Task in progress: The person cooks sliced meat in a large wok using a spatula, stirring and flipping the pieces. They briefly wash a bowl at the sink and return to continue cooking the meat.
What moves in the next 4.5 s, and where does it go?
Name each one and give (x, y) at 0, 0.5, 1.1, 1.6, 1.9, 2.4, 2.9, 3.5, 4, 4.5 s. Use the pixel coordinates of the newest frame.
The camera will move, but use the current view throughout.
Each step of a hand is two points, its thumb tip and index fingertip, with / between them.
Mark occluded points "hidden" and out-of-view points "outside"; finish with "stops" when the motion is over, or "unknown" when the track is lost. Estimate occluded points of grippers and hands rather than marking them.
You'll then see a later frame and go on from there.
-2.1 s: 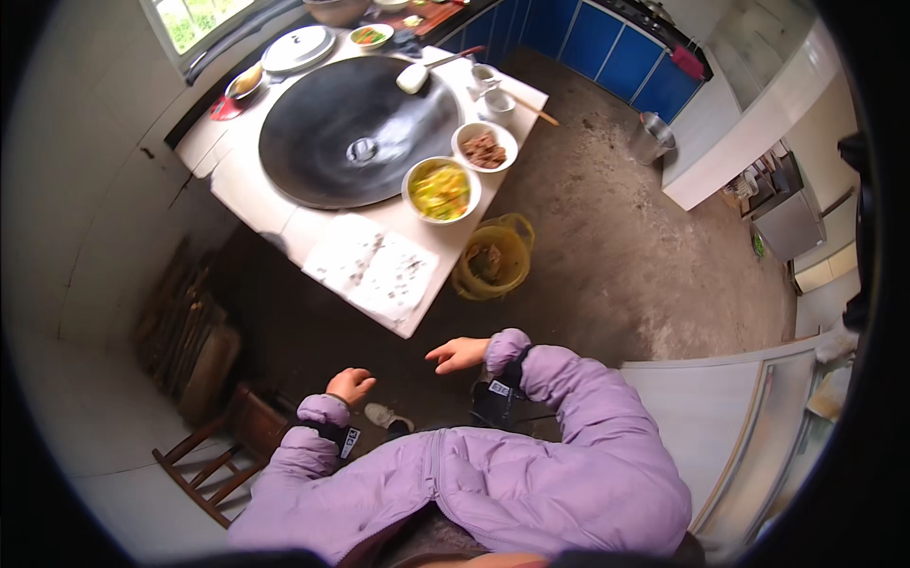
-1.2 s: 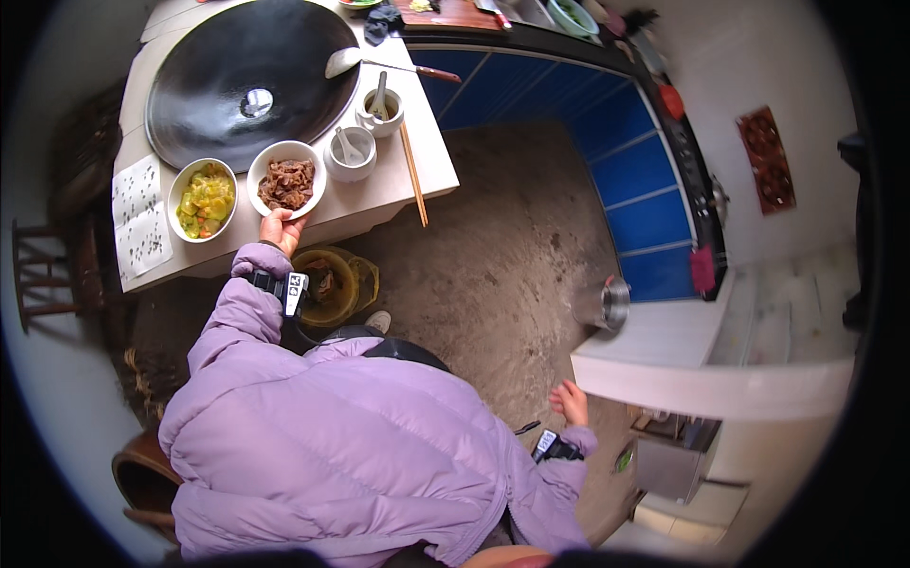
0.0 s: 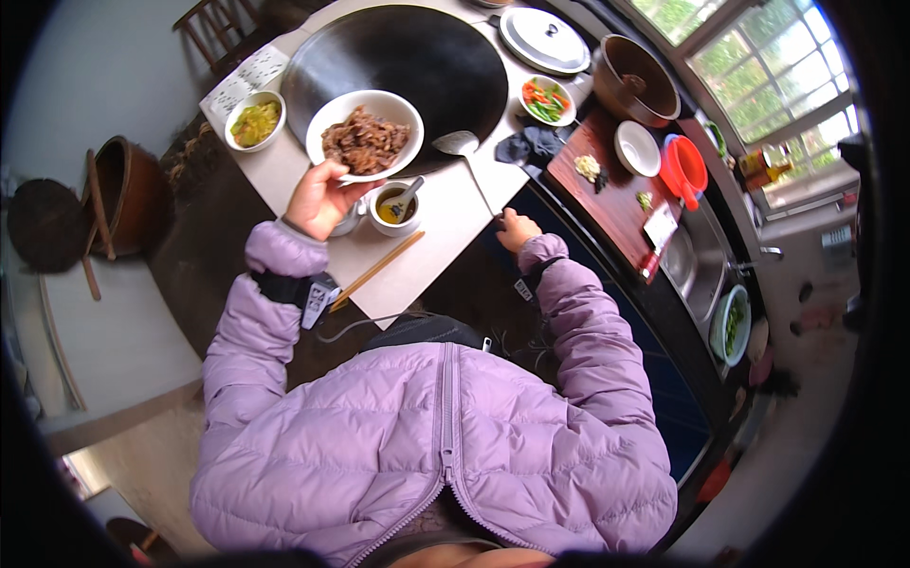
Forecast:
white ceramic bowl: (364, 136) (371, 115) (367, 109) (368, 113) (364, 108) hidden hidden (367, 101) (363, 102) (347, 103)
metal spatula with wooden handle: (478, 185) (494, 169) (429, 108) (420, 98) (418, 99) (428, 110) (446, 110) (428, 109) (431, 109) (435, 97)
sliced meat: (364, 141) (369, 120) (363, 121) (364, 124) (358, 120) (392, 92) (413, 95) (427, 82) stops
left hand: (343, 170)/(357, 145) (363, 156)/(352, 130) (355, 145)/(352, 132) (356, 145)/(351, 131) (350, 143)/(344, 122) unknown
right hand: (499, 236)/(507, 216) (525, 211)/(526, 205) (479, 134)/(476, 127) (467, 114)/(470, 110) (466, 119)/(462, 119) (468, 124)/(471, 119) (478, 125)/(482, 121) (467, 133)/(463, 136) (469, 128)/(468, 126) (466, 119)/(470, 118)

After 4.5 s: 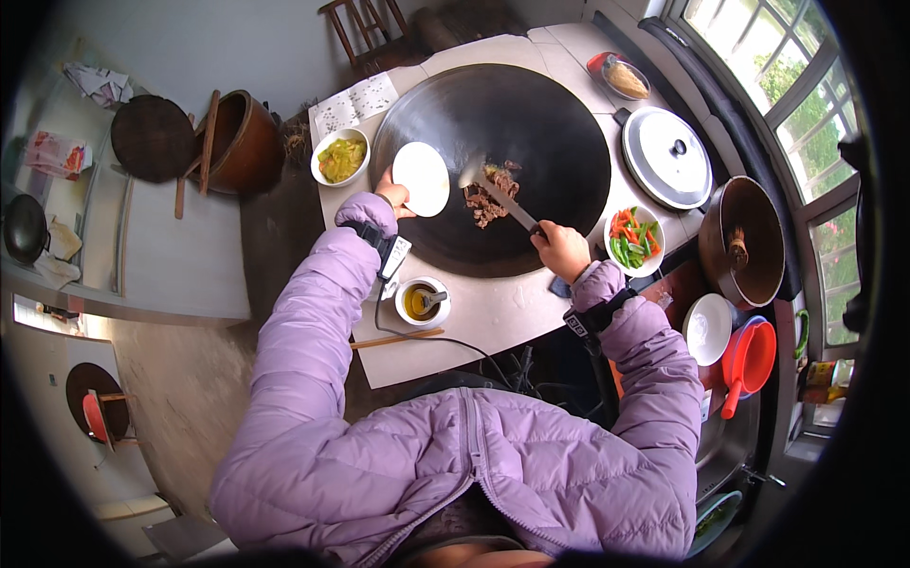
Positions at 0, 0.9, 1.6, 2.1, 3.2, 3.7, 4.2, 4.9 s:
white ceramic bowl: (419, 179) (341, 249) (377, 235) (369, 244) (360, 248) (368, 244) (371, 243) (381, 247)
metal spatula with wooden handle: (508, 204) (491, 188) (500, 188) (515, 181) (500, 177) (532, 178) (528, 186) (525, 188)
sliced meat: (491, 196) (466, 178) (475, 174) (479, 174) (480, 181) stops
left hand: (406, 200)/(402, 163) (339, 295)/(328, 258) (370, 279)/(365, 246) (364, 288)/(358, 254) (357, 292)/(346, 258) (363, 288)/(357, 255) (364, 287)/(358, 255) (367, 290)/(367, 256)
right hand: (534, 237)/(541, 235) (507, 202)/(505, 201) (516, 201)/(514, 198) (518, 186)/(516, 184) (517, 190)/(516, 180) (550, 190)/(549, 183) (542, 191)/(544, 189) (531, 211)/(533, 200)

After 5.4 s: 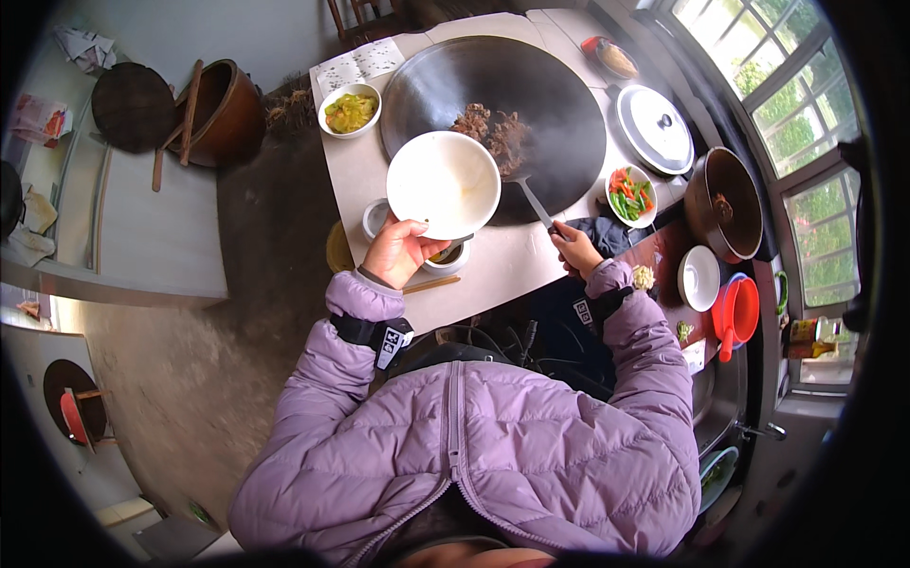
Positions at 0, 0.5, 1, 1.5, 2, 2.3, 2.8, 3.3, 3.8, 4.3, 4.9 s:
white ceramic bowl: (444, 185) (490, 206) (533, 197) (565, 212) (587, 223) (624, 265) (612, 222) (631, 244) (699, 420) (685, 411) (707, 398)
left hand: (420, 226)/(422, 194) (458, 243)/(469, 211) (482, 226)/(502, 193) (498, 205)/(536, 187) (503, 180)/(523, 154) (588, 219)/(572, 190) (575, 203)/(544, 166) (495, 140)/(490, 130) (674, 208)/(674, 205) (723, 399)/(723, 395) (683, 416)/(694, 408)
right hand: (553, 237)/(554, 222) (543, 235)/(540, 222) (558, 233)/(554, 204) (581, 244)/(577, 221) (602, 255)/(599, 233) (637, 297)/(635, 275) (626, 248)/(629, 220) (649, 277)/(642, 258) (697, 442)/(693, 433) (689, 419)/(693, 416) (703, 413)/(700, 404)

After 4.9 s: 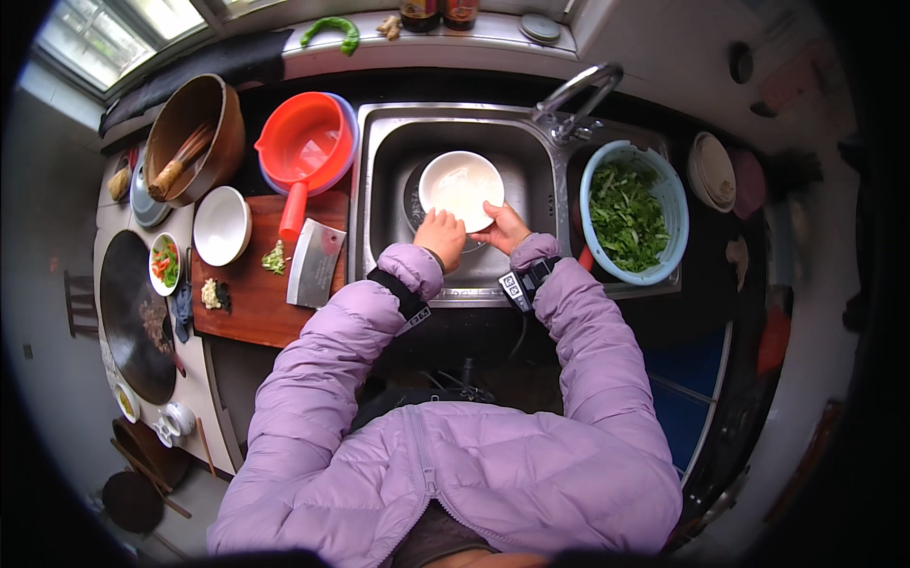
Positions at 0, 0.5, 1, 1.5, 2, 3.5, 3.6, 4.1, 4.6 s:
white ceramic bowl: (461, 190) (453, 203) (467, 211) (477, 199) (471, 202) (468, 198) (467, 200) (450, 167) (483, 183)
left hand: (448, 251)/(456, 223) (467, 246)/(475, 203) (483, 243)/(488, 231) (468, 251)/(494, 221) (412, 227)/(423, 201) (462, 195)/(465, 175) (458, 183)/(458, 177) (497, 221)/(511, 215) (439, 213)/(449, 215)
right hand: (486, 199)/(476, 195) (482, 196)/(467, 205) (483, 199)/(477, 198) (499, 186)/(487, 170) (484, 194)/(481, 180) (484, 201)/(467, 180) (485, 196)/(466, 174) (489, 164)/(489, 132) (510, 196)/(504, 169)

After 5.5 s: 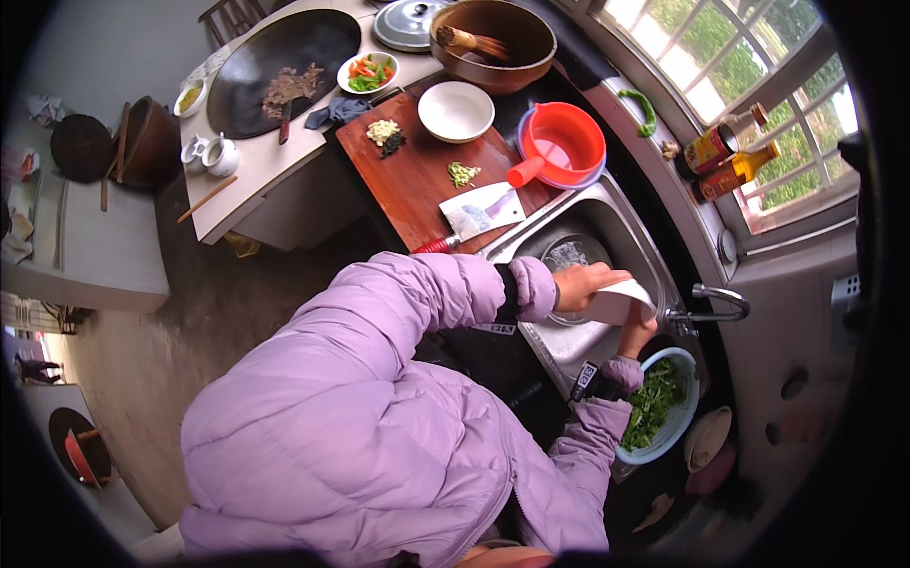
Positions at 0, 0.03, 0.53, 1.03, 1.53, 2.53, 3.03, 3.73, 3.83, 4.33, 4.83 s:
white ceramic bowl: (620, 302) (628, 299) (640, 292) (605, 291) (496, 275) (174, 214) (168, 154) (198, 128) stops
metal spatula with wooden handle: (286, 116) (286, 116) (286, 116) (286, 116) (286, 116) (279, 111) (279, 99) (261, 84) (259, 93) (291, 75) (269, 83)
left hand: (598, 301)/(629, 281) (605, 302)/(634, 277) (602, 296)/(634, 272) (556, 280)/(595, 269) (472, 260)/(477, 234) (176, 235)/(176, 218) (170, 171)/(172, 168) (195, 140)/(203, 142) (194, 139)/(203, 142) (164, 186)/(170, 187) (162, 219)/(166, 216)
right hand: (632, 297)/(632, 290) (639, 298)/(635, 287) (560, 305)/(575, 286) (558, 315)/(573, 306) (532, 322)/(552, 315) (301, 138)/(318, 124) (296, 119)/(299, 121) (276, 92)/(278, 95) (276, 96)/(279, 98) (299, 83)/(306, 80) (280, 88)/(284, 92)

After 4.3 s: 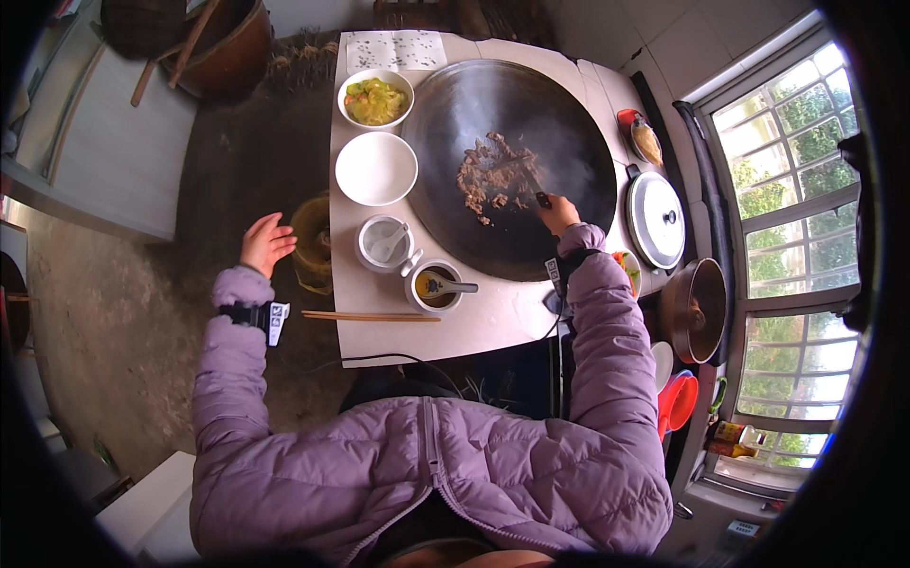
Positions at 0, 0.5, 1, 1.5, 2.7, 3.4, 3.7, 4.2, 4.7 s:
metal spatula with wooden handle: (532, 185) (513, 186) (535, 200) (538, 185) (520, 196) (530, 230) (537, 175) (520, 191) (520, 189)
left hand: (275, 218)/(280, 215) (262, 278)/(267, 271) (257, 308)/(261, 301) (266, 312)/(271, 305) (265, 318)/(269, 312) (261, 328)/(264, 321) stops
right hand: (538, 207)/(540, 201) (525, 208)/(522, 210) (542, 218)/(543, 219) (535, 196)/(533, 201) (534, 213)/(532, 215) (566, 242)/(565, 248) (544, 195)/(542, 201) (539, 205)/(536, 206) (544, 213)/(540, 214)

